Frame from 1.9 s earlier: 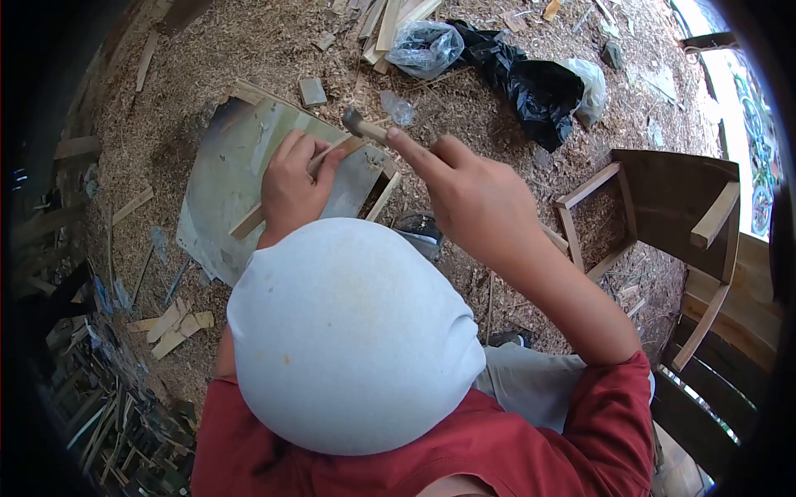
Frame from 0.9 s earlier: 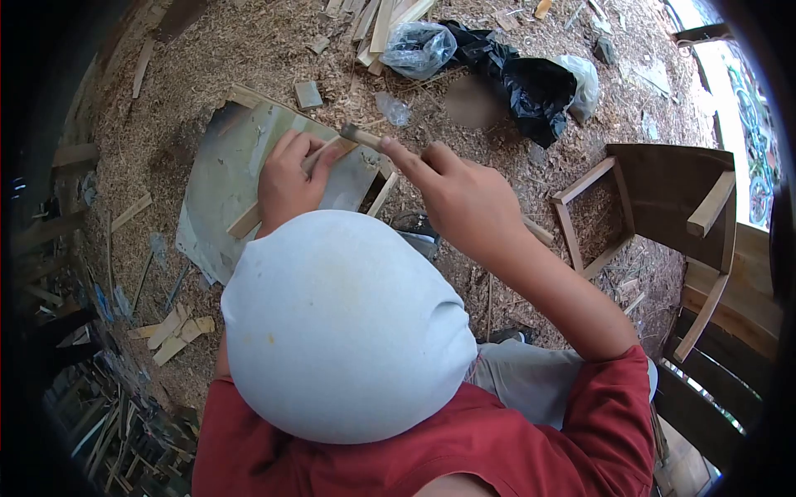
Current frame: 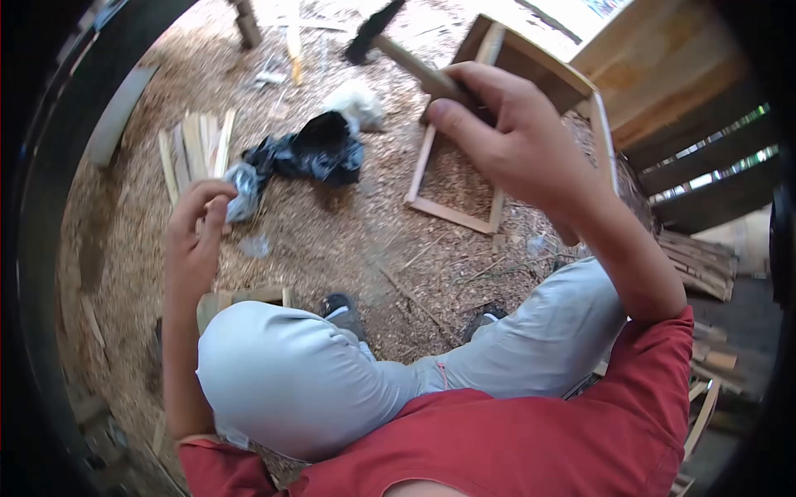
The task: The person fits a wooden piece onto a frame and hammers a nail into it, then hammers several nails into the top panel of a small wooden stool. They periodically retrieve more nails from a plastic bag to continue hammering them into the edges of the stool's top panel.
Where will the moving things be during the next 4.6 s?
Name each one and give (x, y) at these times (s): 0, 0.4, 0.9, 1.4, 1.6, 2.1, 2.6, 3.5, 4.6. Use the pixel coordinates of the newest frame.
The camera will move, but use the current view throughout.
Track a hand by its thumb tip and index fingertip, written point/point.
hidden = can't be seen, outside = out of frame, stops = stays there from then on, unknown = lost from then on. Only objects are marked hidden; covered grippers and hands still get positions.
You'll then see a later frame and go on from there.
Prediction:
hammer with wooden handle: (423, 75) (638, 126) (634, 146) (640, 145) (633, 142) (550, 162) (573, 174) (605, 150) (584, 156)
small wooden stool with grey top: (522, 81) (489, 100) (493, 91) (521, 32) (525, 32) (502, 82) (538, 100) (514, 103) (507, 95)
left hand: (224, 198)/(232, 197) (496, 24)/(448, 23) (506, 42)/(491, 32) (479, 26)/outside (472, 25)/outside (441, 131)/(454, 86) (509, 182)/(503, 169) (536, 131)/(548, 145) (539, 131)/(550, 151)
right hand: (436, 109)/(439, 108) (622, 116)/(622, 129) (615, 134)/(616, 144) (615, 138)/(618, 129) (606, 138)/(612, 127) (532, 161)/(539, 156) (565, 171)/(560, 176) (603, 170)/(601, 149) (589, 174)/(584, 150)

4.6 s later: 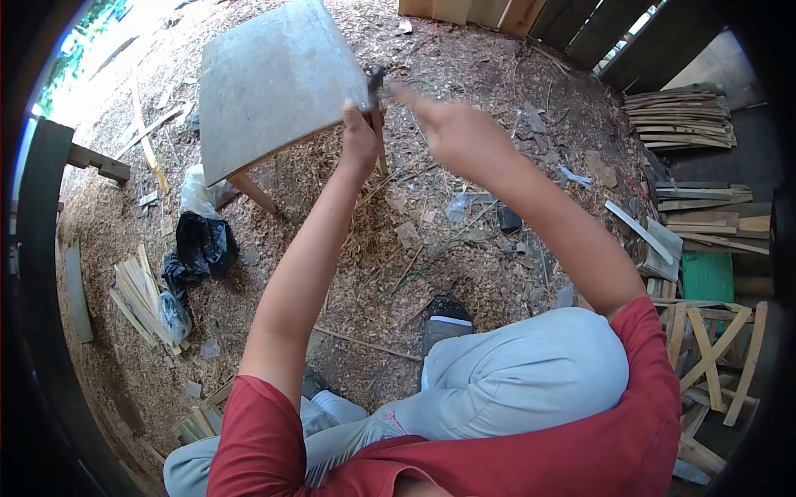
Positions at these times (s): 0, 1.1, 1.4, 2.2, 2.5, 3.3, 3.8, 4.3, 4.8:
hammer with wooden handle: (396, 93) (378, 114) (360, 121) (359, 125) (327, 128) (185, 270) (168, 311) (186, 299) (185, 277)
small wooden stool with grey top: (284, 89) (222, 104) (207, 112) (245, 114) (252, 125) stops
left hand: (344, 97)/(382, 106) (217, 141)/(273, 124) (201, 142)/(246, 131) (294, 158)/(311, 145) (292, 221)/(297, 204) (184, 294)/(185, 294) (185, 345)/(185, 323) (171, 323)/(170, 321) (172, 321)/(173, 315)
right hand: (420, 112)/(393, 84) (396, 136)/(383, 104) (372, 146)/(363, 114) (370, 147)/(362, 123) (347, 154)/(348, 146) (188, 279)/(190, 267) (166, 320)/(168, 315) (191, 308)/(187, 296) (186, 284)/(187, 274)

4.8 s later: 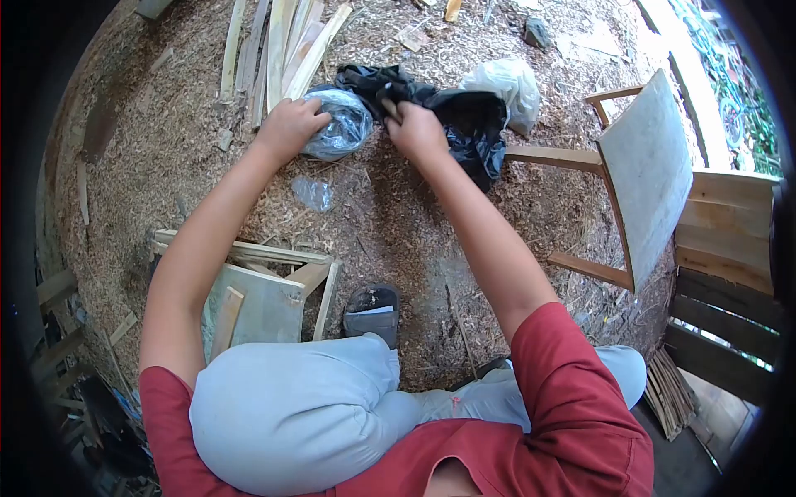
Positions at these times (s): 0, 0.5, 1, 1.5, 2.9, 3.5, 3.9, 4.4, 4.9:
hammer with wooden handle: (393, 112) (408, 159) (477, 197) (560, 221) (531, 201) (524, 249) (552, 296) stops
white plastic bag of nails: (506, 89) (506, 89) (506, 89) (510, 89) (433, 168) (430, 182) (440, 210) (410, 205) (416, 216)
left hand: (314, 124)/(323, 120) (318, 114)/(316, 108) (310, 118)/(308, 111) (509, 84)/(490, 76) (462, 154)/(444, 146) (442, 199)/(433, 212) (459, 211)/(434, 230) (418, 205)/(418, 212) (404, 227)/(421, 219)
right hand: (388, 119)/(397, 111) (385, 162)/(391, 159) (423, 177)/(428, 177) (504, 184)/(504, 194) (485, 191)/(494, 194) (490, 229)/(502, 222) (478, 226)/(476, 216) (461, 233)/(455, 222) (452, 238)/(442, 226)

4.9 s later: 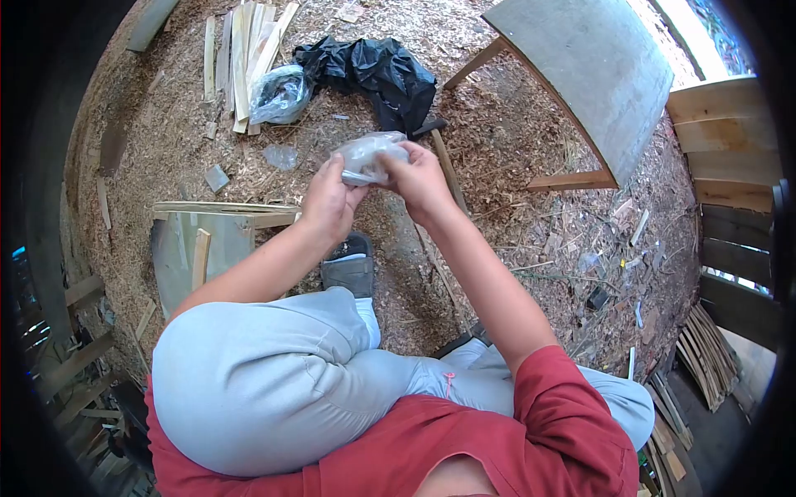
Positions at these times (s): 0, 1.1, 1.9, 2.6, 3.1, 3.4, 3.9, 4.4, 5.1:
white plastic bag of nails: (371, 158) (392, 175) (398, 183) (396, 176) (385, 177) (380, 181) (375, 179) (403, 190) (403, 190)
small metal nail: hidden hidden hidden hidden hidden hidden hidden (349, 158) (376, 162)
left hand: (334, 153)/(354, 147) (379, 171)/(383, 171) (396, 182)/(382, 175) (385, 175)/(377, 169) (384, 186)/(375, 167) (383, 196)/(365, 175) (352, 155)/(342, 165) (346, 143)/(360, 145) (365, 153)/(378, 152)
right hand: (381, 156)/(372, 148) (408, 163)/(406, 157) (409, 174)/(410, 174) (422, 172)/(428, 161) (405, 179)/(401, 172) (397, 182)/(395, 175) (392, 174)/(389, 170) (394, 175)/(400, 169) (409, 160)/(414, 155)

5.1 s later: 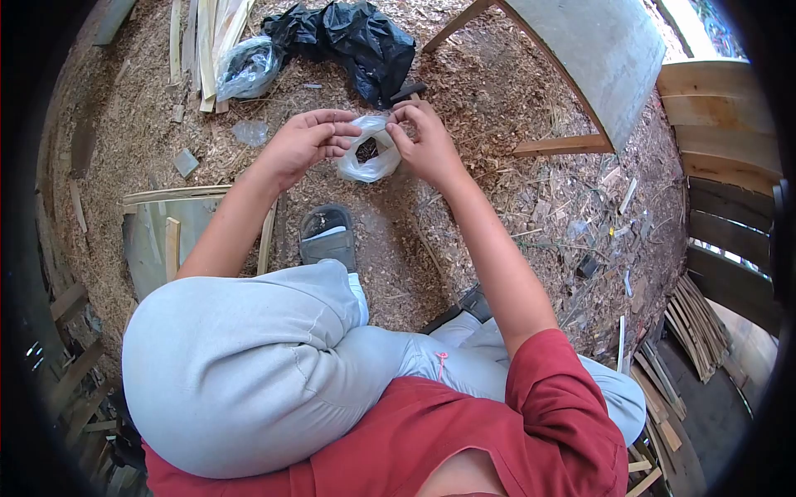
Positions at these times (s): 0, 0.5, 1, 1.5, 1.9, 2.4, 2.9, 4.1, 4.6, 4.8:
hammer with wooden handle: (414, 97) (414, 97) (414, 97) (414, 97) (414, 97) (414, 97) (414, 97) (469, 153) (595, 214) (602, 210)
small metal nail: (352, 128) (376, 130) (382, 132) (381, 138) (379, 135) (345, 143) (339, 100) (523, 92) (644, 154) (633, 154)
left hand: (339, 120)/(354, 118) (363, 125)/(370, 125) (377, 132)/(380, 133) (376, 132)/(376, 130) (374, 132)/(379, 130) (338, 137)/(344, 138) (232, 67)/(238, 68) (510, 97)/(514, 87) (641, 155)/(643, 149) (633, 147)/(636, 143)
right hand: (387, 125)/(393, 120) (392, 120)/(392, 116) (389, 128)/(388, 124) (398, 121)/(397, 117) (386, 133)/(382, 124) (346, 139)/(348, 131) (324, 113)/(331, 116) (485, 177)/(490, 169) (598, 241)/(598, 229) (601, 229)/(600, 220)

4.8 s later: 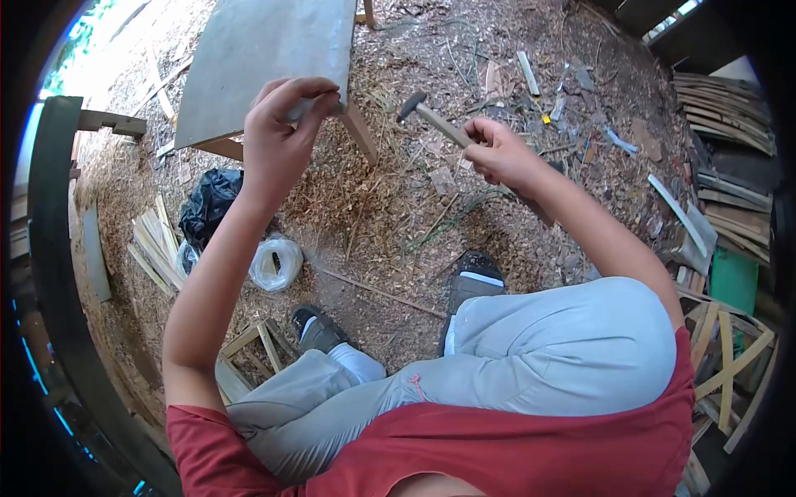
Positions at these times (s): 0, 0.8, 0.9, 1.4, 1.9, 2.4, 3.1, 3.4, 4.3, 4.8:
hammer with wooden handle: (454, 134) (445, 132) (444, 131) (444, 128) (442, 127) (442, 128) (444, 132) (442, 130) (410, 87) (372, 92)
left hand: (328, 98)/(330, 88) (332, 96)/(335, 87) (325, 99)/(329, 84) (323, 100)/(326, 86) (331, 98)/(334, 88) (333, 100)/(334, 88) (327, 102)/(329, 90) (335, 100)/(336, 88) (330, 100)/(309, 76) (331, 103)/(308, 81)
right hand: (463, 155)/(459, 145) (451, 151)/(447, 140) (450, 150)/(447, 140) (449, 148)/(447, 143) (445, 143)/(441, 141) (444, 142)/(442, 142) (446, 145)/(440, 141) (444, 142)/(439, 140) (444, 111)/(422, 94) (420, 112)/(374, 84)

